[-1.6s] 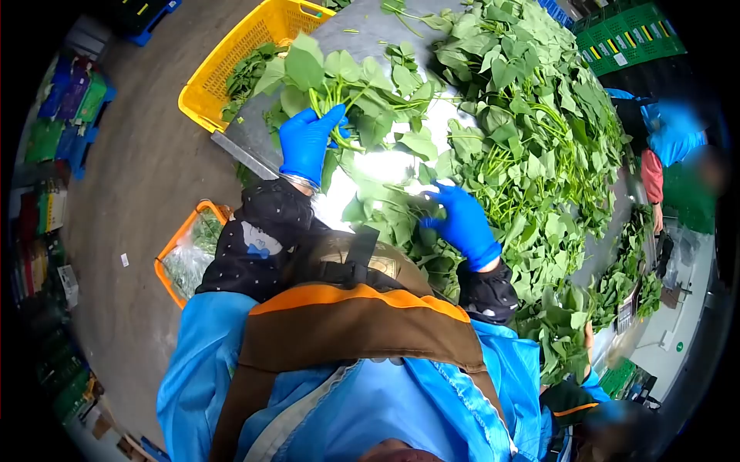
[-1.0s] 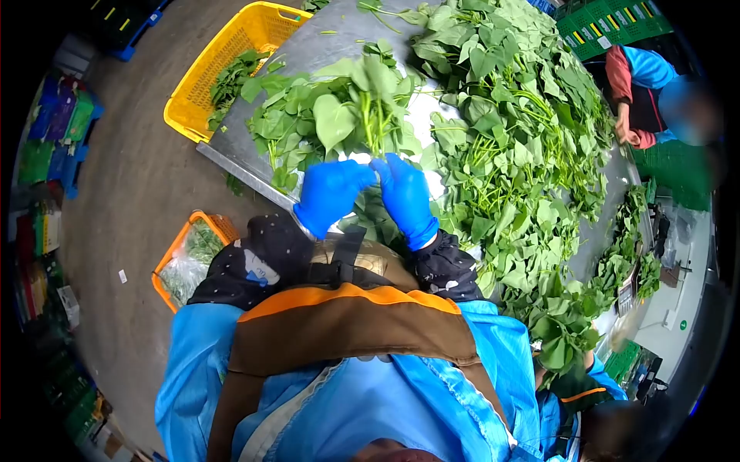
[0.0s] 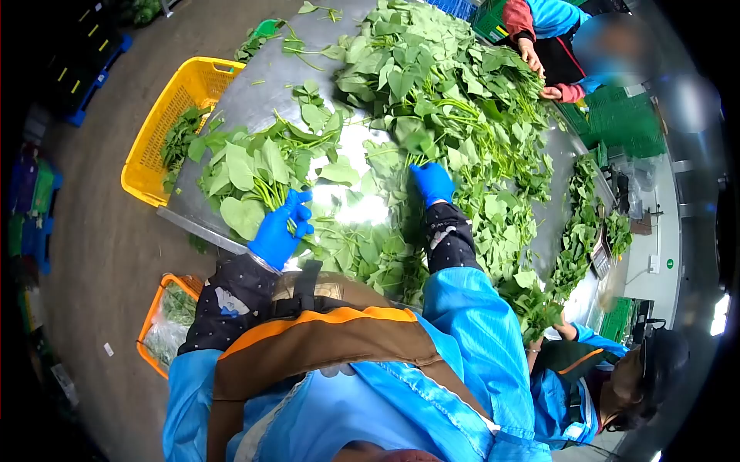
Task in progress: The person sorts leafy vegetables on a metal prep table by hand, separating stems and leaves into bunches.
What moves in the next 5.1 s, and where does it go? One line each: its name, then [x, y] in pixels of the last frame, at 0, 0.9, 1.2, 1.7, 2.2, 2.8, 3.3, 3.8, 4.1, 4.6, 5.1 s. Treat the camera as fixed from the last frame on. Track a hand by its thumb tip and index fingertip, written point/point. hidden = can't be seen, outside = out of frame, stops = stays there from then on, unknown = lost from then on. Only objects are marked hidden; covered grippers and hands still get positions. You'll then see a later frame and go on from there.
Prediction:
large bunch of leafy stems: [257, 182] [302, 158] [315, 156] [228, 142] [269, 144] [279, 148] [232, 164] [260, 159] [259, 159] [189, 165] [240, 166]
leafy green sprig: hidden hidden [349, 247] [320, 261] [304, 126] [315, 117] hidden hidden hidden hidden hidden
left hand: [289, 194]/[309, 195] [338, 190]/[335, 192] [336, 193]/[329, 193] [263, 150]/[271, 145] [305, 159]/[306, 171] [307, 194]/[327, 177] [273, 170]/[283, 163] [299, 177]/[310, 168] [290, 174]/[306, 176] [244, 171]/[264, 157] [295, 188]/[302, 181]
right hand: [415, 159]/[420, 168] [380, 185]/[380, 190] [342, 205]/[339, 201] [368, 276]/[360, 261] [322, 211]/[322, 188] [337, 219]/[323, 219] [410, 177]/[396, 172] [331, 225]/[333, 214] [321, 238]/[324, 236] [412, 140]/[400, 130] [368, 172]/[373, 177]

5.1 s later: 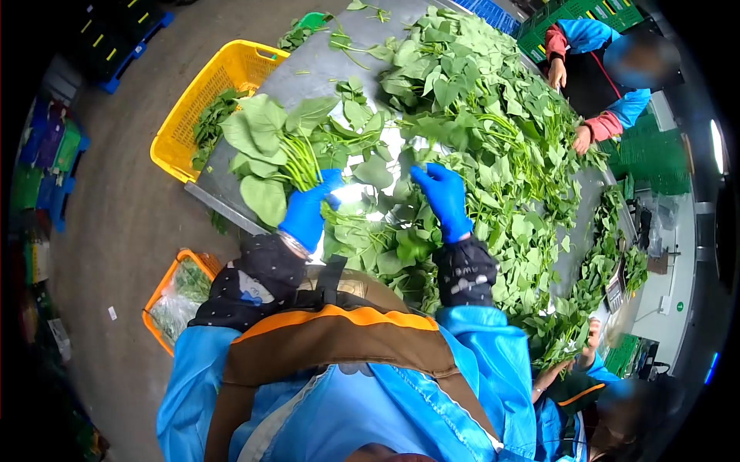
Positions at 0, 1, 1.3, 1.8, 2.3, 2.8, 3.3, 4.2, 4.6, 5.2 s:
large bunch of leafy stems: [280, 152] [315, 142] [248, 124] [275, 132] [292, 123] [315, 146] [247, 117] [348, 176] [363, 175] [395, 178]
left hand: [333, 182]/[341, 176] [352, 183]/[357, 175] [295, 145]/[304, 135] [314, 154]/[322, 148] [335, 153]/[343, 146] [346, 179]/[364, 176] [297, 141]/[313, 134] [387, 215]/[390, 208] [401, 211]/[406, 205] [407, 216]/[416, 209]
right hand: [407, 176]/[410, 181] [354, 202]/[363, 189] [388, 222]/[390, 210] [373, 189]/[374, 185] [369, 201]/[370, 187] [355, 208]/[354, 200] [412, 219]/[411, 207] [467, 215]/[476, 216] [496, 228]/[497, 244] [431, 234]/[431, 257]

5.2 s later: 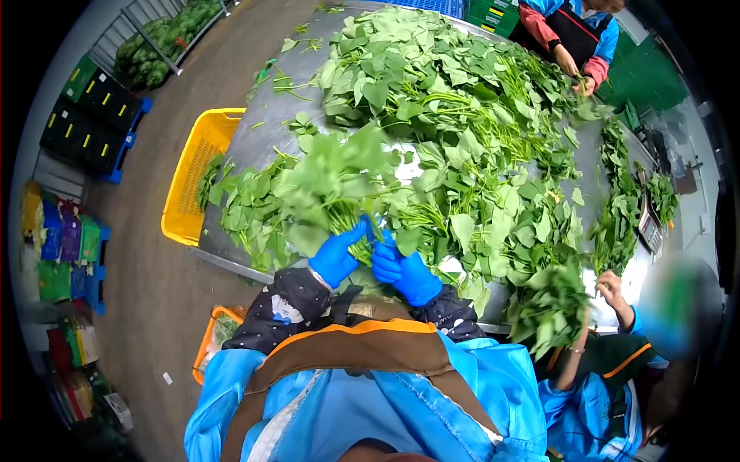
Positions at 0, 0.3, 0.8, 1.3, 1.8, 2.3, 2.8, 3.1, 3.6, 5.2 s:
large bunch of leafy stems: [335, 194] [325, 191] [326, 188] [305, 188] [316, 197] [322, 190] [337, 202] [305, 197] [324, 207] [341, 199]
left hand: [359, 225]/[372, 216] [351, 229]/[368, 215] [354, 219]/[366, 210] [321, 204]/[337, 202] [344, 216]/[354, 217] [365, 226]/[373, 217] [374, 239]/[384, 239] [352, 226]/[364, 226] [363, 260]/[367, 244] [360, 238]/[364, 257]
right hand: [387, 236]/[393, 258] [374, 242]/[376, 267] [377, 242]/[375, 230] [431, 228]/[434, 220] [471, 218]/[456, 222] [411, 241]/[406, 235] [384, 253]/[379, 245] [409, 261]/[412, 247] [367, 235]/[373, 221] [369, 239]/[371, 236]

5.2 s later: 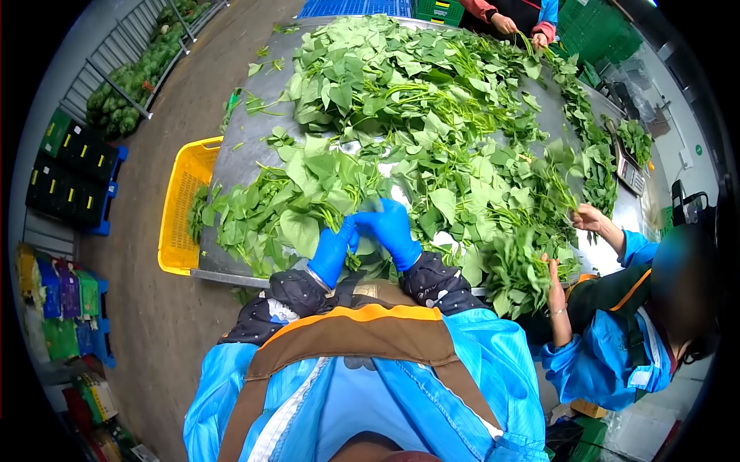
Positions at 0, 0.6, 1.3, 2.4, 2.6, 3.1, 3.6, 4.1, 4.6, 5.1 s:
large bunch of leafy stems: [326, 194] [292, 208] [358, 214] [595, 224] [592, 223] hidden hidden hidden hidden hidden
pile of loose green leaves: [376, 245] [376, 245] [376, 245] [376, 245] [376, 245] [352, 227] [270, 208] [248, 220] [251, 209] [321, 191]
left hand: [349, 218]/[357, 237] [326, 224]/[338, 228] [401, 281]/[400, 257] [425, 239]/[426, 238] [424, 241]/[423, 238] [402, 243]/[409, 221] [286, 230]/[291, 215] [298, 265]/[303, 251] [270, 231]/[264, 206] [284, 210]/[280, 181]
right hand: [357, 216]/[359, 214] [404, 200]/[411, 185] [401, 228]/[411, 204] [613, 251]/[616, 254] [614, 244]/[617, 249] [526, 169]/[519, 143] [440, 189]/[437, 173] [371, 175]/[369, 146] [355, 232]/[351, 214] [464, 226]/[477, 209]

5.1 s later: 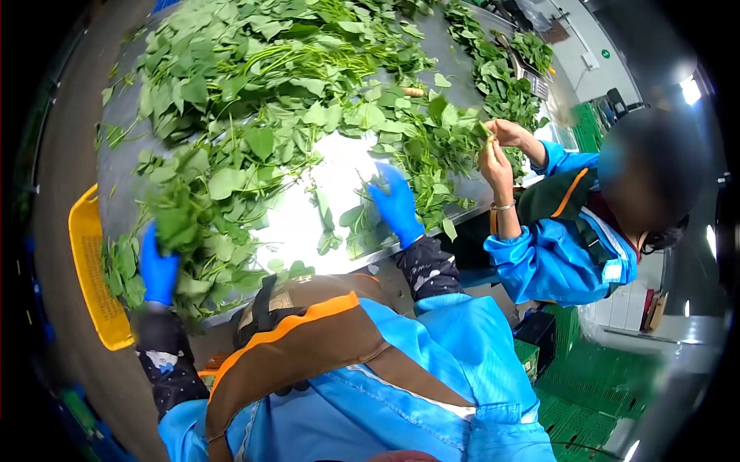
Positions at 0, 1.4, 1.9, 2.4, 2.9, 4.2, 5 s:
small bunch of leafy stems: hidden hidden [210, 174] [228, 177] [255, 169] [189, 178] [219, 233]
pile of loose green leaves: [202, 214] [165, 253] stops
left hand: [176, 248]/[160, 219] [219, 254]/[201, 227] [205, 200]/[219, 200] [254, 228]/[248, 227] [251, 241]/[249, 236] [215, 214]/[211, 207] [200, 271]/[209, 264]
right hand: [370, 188]/[379, 165] [303, 144]/[302, 143] [282, 284]/[275, 280] [249, 221]/[246, 217] [280, 181]/[268, 183] [220, 224]/[222, 211] [354, 154]/[348, 148]

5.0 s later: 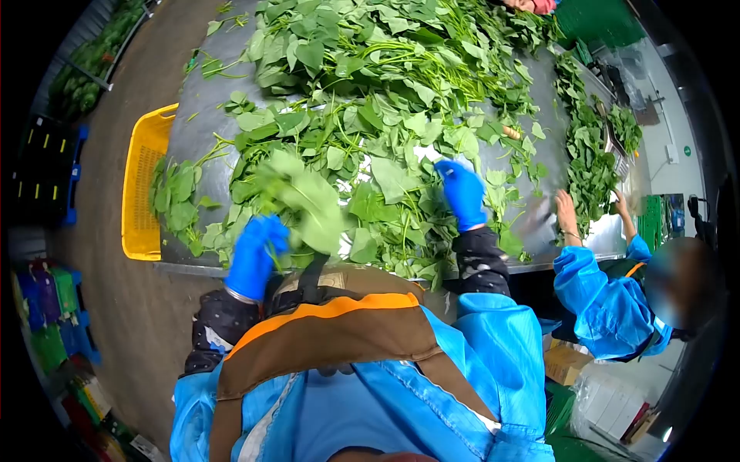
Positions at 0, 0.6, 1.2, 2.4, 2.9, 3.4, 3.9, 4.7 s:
small bunch of leafy stems: [295, 196] [224, 152] [265, 130] [244, 131] [272, 138] [283, 144] [290, 157] [308, 140]
left hand: [263, 225]/[273, 221] [274, 170]/[286, 166] [311, 167]/[312, 164] [270, 158]/[273, 158] [304, 175]/[315, 166] [302, 180]/[323, 172] [288, 170]/[310, 162] [340, 171]/[346, 176]
right hand: [445, 172]/[442, 164] [449, 148]/[433, 142] [362, 184]/[364, 180] [323, 212]/[324, 180] [346, 169]/[330, 173] [316, 213]/[319, 220] [317, 216]/[316, 216] [351, 191]/[353, 175]

